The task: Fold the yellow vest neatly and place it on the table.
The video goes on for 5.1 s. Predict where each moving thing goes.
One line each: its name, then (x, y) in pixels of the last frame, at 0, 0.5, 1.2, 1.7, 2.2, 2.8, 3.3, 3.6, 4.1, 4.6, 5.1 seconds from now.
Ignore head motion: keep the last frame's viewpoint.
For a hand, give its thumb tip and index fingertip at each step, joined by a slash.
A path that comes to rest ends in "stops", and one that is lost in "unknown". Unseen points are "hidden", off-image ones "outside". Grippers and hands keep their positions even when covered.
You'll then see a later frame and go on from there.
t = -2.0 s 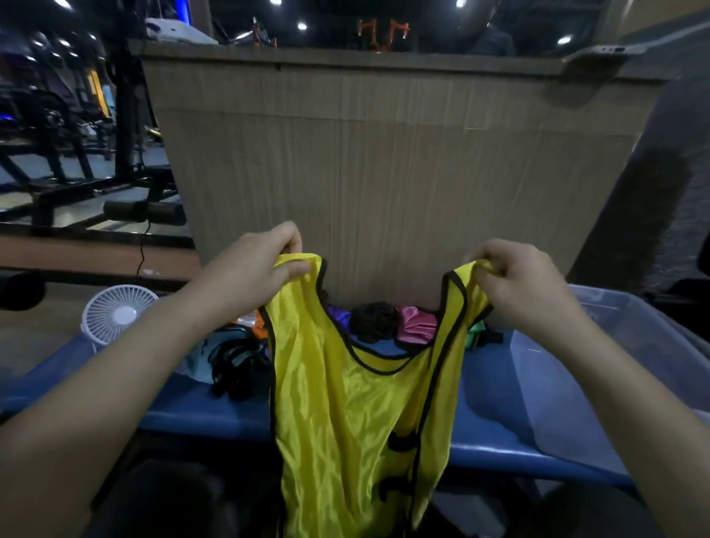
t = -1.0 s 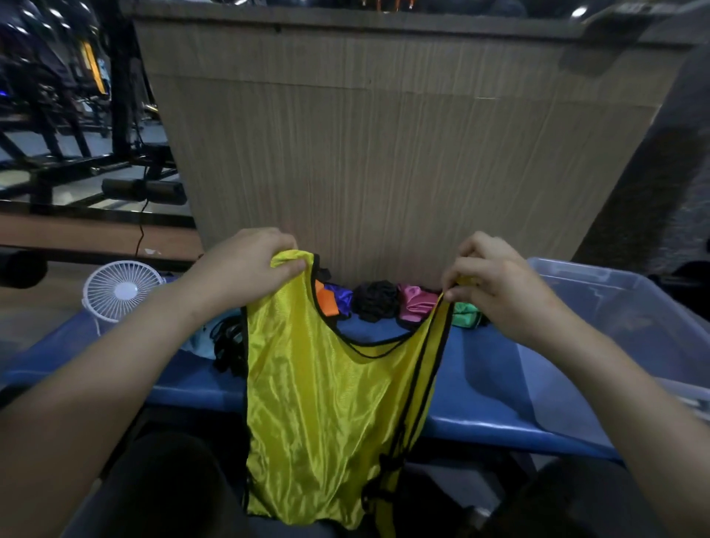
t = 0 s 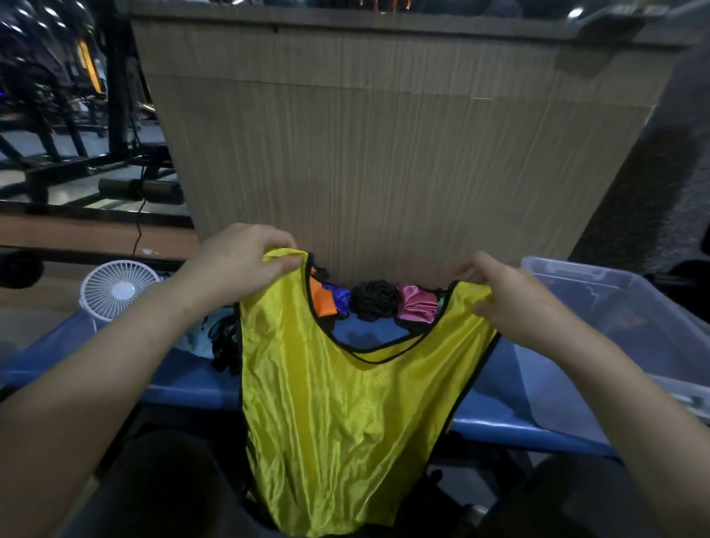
yellow vest with black trim: (349, 410) (347, 406) (354, 414) (360, 411) (364, 419) (352, 417) (351, 431) (356, 428) (369, 437) (370, 439) (363, 427)
left hand: (303, 257)/(300, 260) (300, 261)/(299, 268) (307, 266)/(302, 270) (317, 267)/(311, 277) (319, 264)/(306, 279) (353, 282)/(337, 298) (376, 298)/(366, 308) (371, 311)/(387, 319) (385, 358)/(400, 320) (364, 342)/(386, 332) (374, 321)/(372, 319)
right hand: (480, 305)/(458, 274) (487, 309)/(466, 297) (447, 303)/(449, 294) (436, 296)/(438, 291) (429, 306)/(448, 313) (399, 311)/(406, 323) (380, 315)/(364, 329) (379, 324)/(359, 331) (391, 325)/(362, 324) (374, 348)/(376, 339) (378, 316)/(382, 324)

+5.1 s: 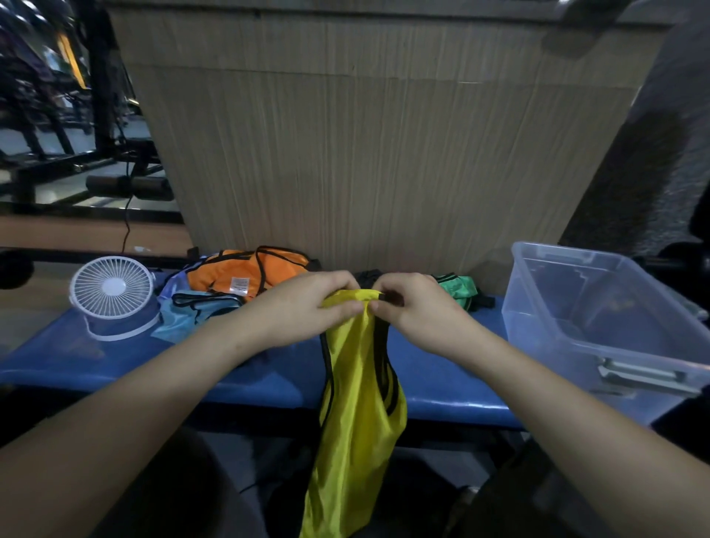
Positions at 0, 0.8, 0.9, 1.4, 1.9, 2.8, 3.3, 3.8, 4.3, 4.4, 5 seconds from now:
yellow vest with black trim: (355, 410) (326, 396) (327, 397) (328, 395) (332, 388) (321, 356) (356, 312) (363, 251) (364, 259) (363, 265) (359, 265)
left hand: (364, 307)/(362, 305) (348, 266)/(354, 273) (349, 267)/(353, 273) (343, 262)/(348, 270) (298, 251)/(303, 260) (296, 183)/(305, 193) (298, 105)/(309, 112) (332, 91)/(335, 97) (337, 113)/(339, 115) (338, 120)/(339, 121) (340, 122)/(339, 124)
right hand: (368, 303)/(372, 310) (374, 370)/(364, 350) (368, 376)/(355, 354) (354, 395)/(345, 369) (379, 376)/(385, 357) (399, 314)/(396, 306) (422, 235)/(407, 236) (409, 192)/(403, 196) (402, 203)/(395, 203) (401, 209)/(393, 207) (392, 207)/(387, 205)

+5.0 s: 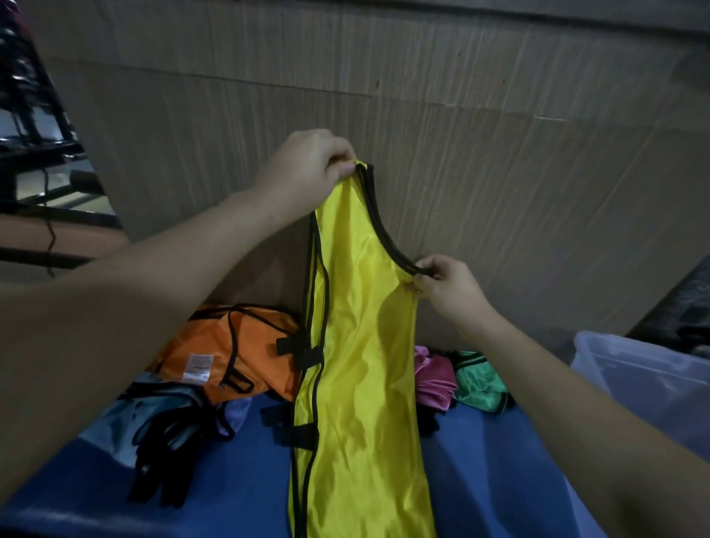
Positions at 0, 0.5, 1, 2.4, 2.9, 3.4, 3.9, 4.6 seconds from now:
yellow vest with black trim: (364, 366) (361, 447) (375, 473) (366, 485) (368, 486) (370, 473) (373, 476) (369, 467)
left hand: (351, 162)/(350, 163) (366, 293)/(368, 289) outside (337, 400)/(327, 372) (332, 395)/(334, 368) (334, 367)/(331, 361) (336, 390)/(336, 359) (335, 385)/(335, 375)
right hand: (416, 279)/(409, 274) (430, 350)/(426, 349) (436, 453)/(423, 449) (399, 399)/(400, 378) (426, 397)/(425, 381) (429, 369)/(430, 366) (436, 364)/(431, 362) (420, 380)/(426, 378)

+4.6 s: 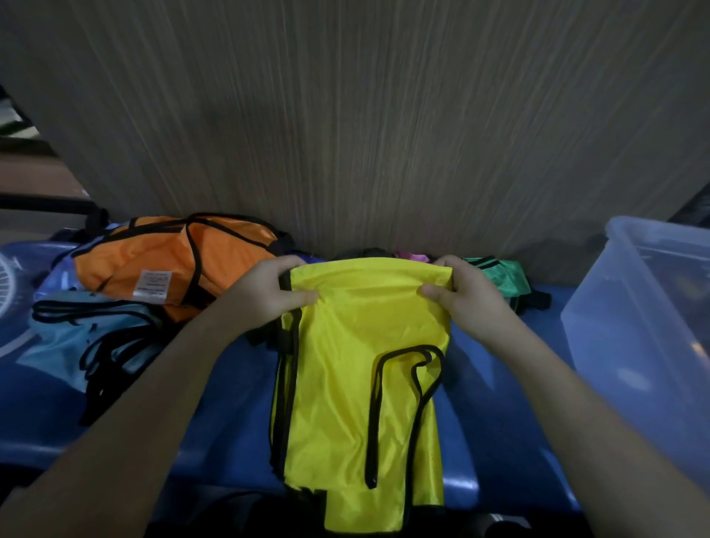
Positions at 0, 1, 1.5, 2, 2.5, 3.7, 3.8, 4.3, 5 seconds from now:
yellow vest with black trim: (362, 379) (361, 395) (361, 408) (355, 404) (350, 407) (361, 365) (361, 367) (356, 400) (358, 403)
left hand: (319, 295)/(318, 285) (283, 371)/(305, 356) (302, 452)/(315, 416) (338, 386)/(338, 329) (321, 393)/(319, 326) (308, 344)/(308, 320) (302, 350)/(308, 329) (301, 417)/(318, 378) (285, 428)/(298, 403)
right hand: (419, 286)/(426, 283) (431, 379)/(428, 374) (428, 466)/(415, 434) (379, 409)/(390, 342) (387, 401)/(393, 338) (419, 356)/(408, 338) (424, 352)/(408, 336) (425, 428)/(414, 392) (418, 413)/(426, 357)

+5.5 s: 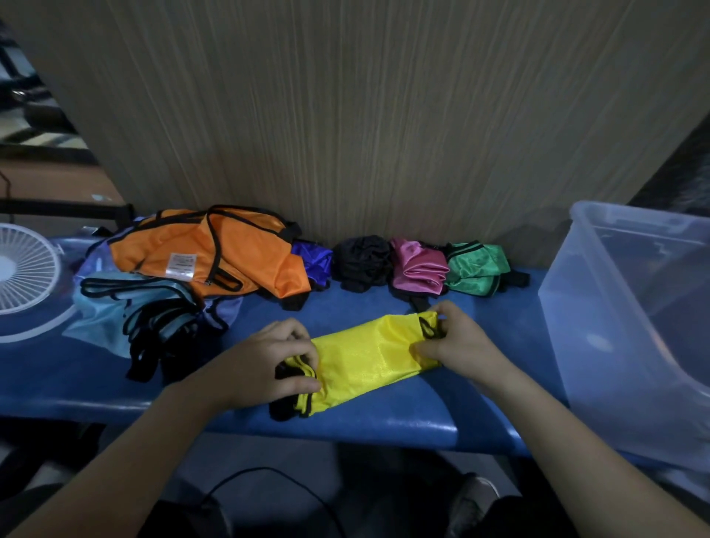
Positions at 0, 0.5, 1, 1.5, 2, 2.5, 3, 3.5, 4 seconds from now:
yellow vest with black trim: (361, 361) (374, 347) (364, 347) (360, 344) (362, 340) (360, 362) (361, 365) (360, 365) (395, 341)
left hand: (320, 392)/(316, 372) (337, 392)/(355, 377) (354, 335)/(359, 315) (352, 337)/(349, 302) (339, 334)/(345, 304) (328, 328)/(341, 336) (355, 372)/(346, 359) (358, 390)/(347, 364) (388, 365)/(401, 340)
right hand: (413, 350)/(424, 324) (395, 313)/(406, 285) (379, 314)/(388, 274) (374, 350)/(379, 311) (377, 343)/(372, 303) (388, 337)/(382, 346) (369, 338)/(375, 327) (366, 408)/(366, 355) (385, 374)/(388, 335)

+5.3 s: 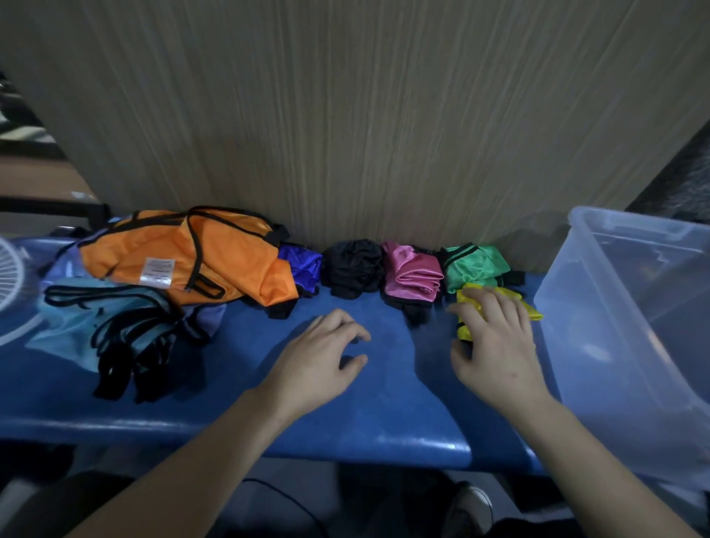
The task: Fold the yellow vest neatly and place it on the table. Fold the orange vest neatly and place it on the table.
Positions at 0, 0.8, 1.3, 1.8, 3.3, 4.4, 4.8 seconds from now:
orange vest with black trim: (186, 257) (186, 257) (181, 259) (188, 269) (334, 377) (303, 380) (325, 372)
left hand: (366, 352)/(369, 335) (222, 301)/(220, 277) (179, 303)/(167, 277) (168, 290)/(172, 277) (319, 343)/(318, 320) (263, 393)/(276, 385) (250, 394)/(238, 343)
right hand: (463, 345)/(455, 315) (292, 312)/(300, 291) (275, 303)/(286, 283) (303, 297)/(288, 282) (430, 370)/(435, 373) (353, 338)/(348, 346) (389, 311)/(385, 299)

